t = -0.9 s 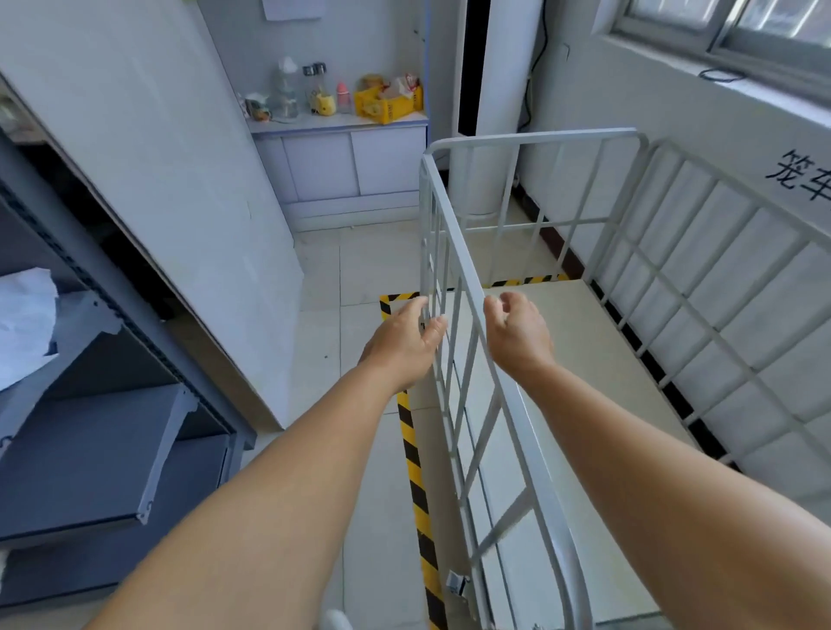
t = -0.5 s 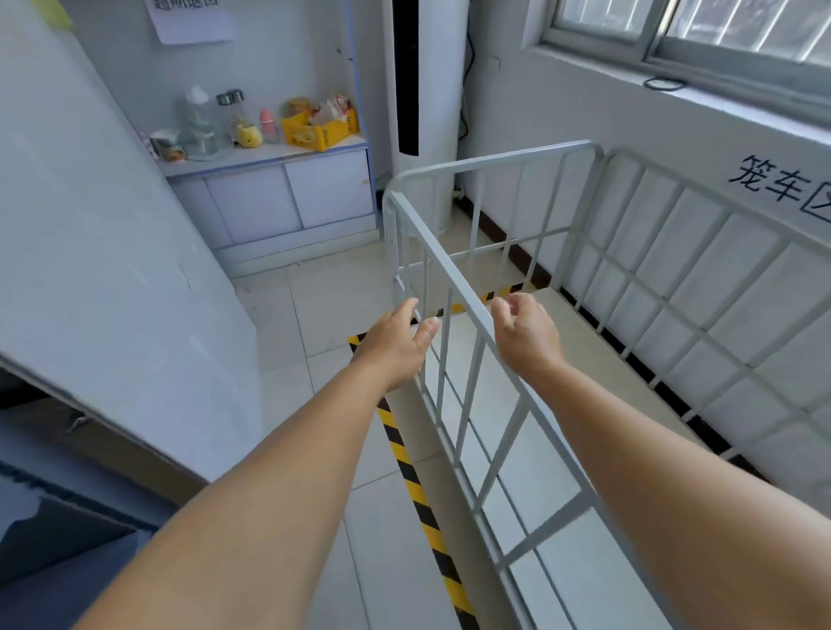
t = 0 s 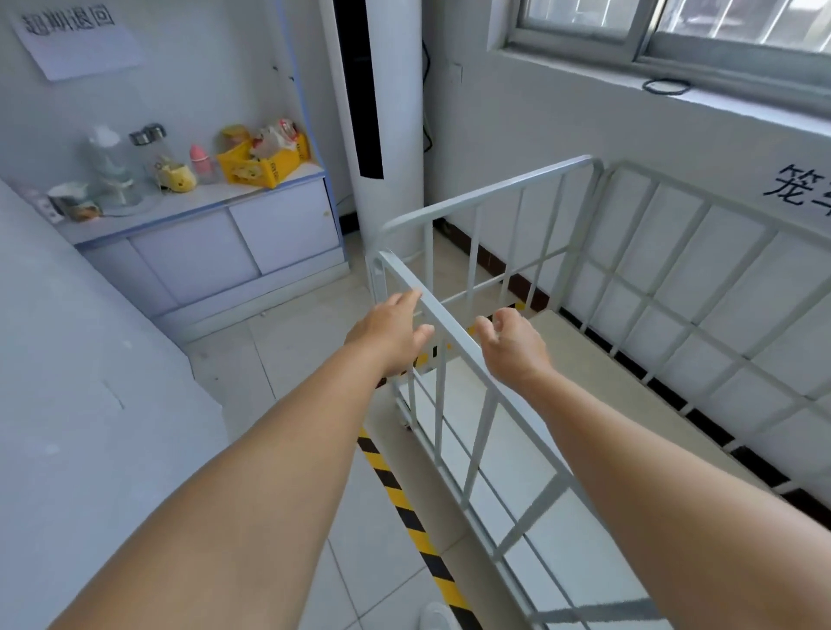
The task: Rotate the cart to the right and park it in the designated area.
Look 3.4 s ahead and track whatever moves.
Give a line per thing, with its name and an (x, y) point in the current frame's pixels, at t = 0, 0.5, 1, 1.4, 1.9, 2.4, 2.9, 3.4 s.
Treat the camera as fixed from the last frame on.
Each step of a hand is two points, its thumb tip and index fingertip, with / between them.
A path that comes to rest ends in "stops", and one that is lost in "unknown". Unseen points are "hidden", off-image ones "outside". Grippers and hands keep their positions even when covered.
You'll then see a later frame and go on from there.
white metal cage cart: (591, 383) (522, 308) (489, 282) (473, 282) (466, 280) (449, 274) (447, 278) (445, 282)
left hand: (429, 319)/(419, 283) (388, 273)/(409, 248) (386, 264)/(386, 264) (387, 265)/(386, 264) (378, 267)/(379, 267) (363, 262)/(364, 262) (361, 267)/(364, 266) (358, 273)/(366, 266)
right hand: (482, 316)/(492, 329) (406, 279)/(432, 279) (391, 274)/(407, 282) (402, 278)/(407, 280) (391, 278)/(394, 281) (373, 270)/(375, 275) (370, 271)/(376, 276) (363, 273)/(377, 275)

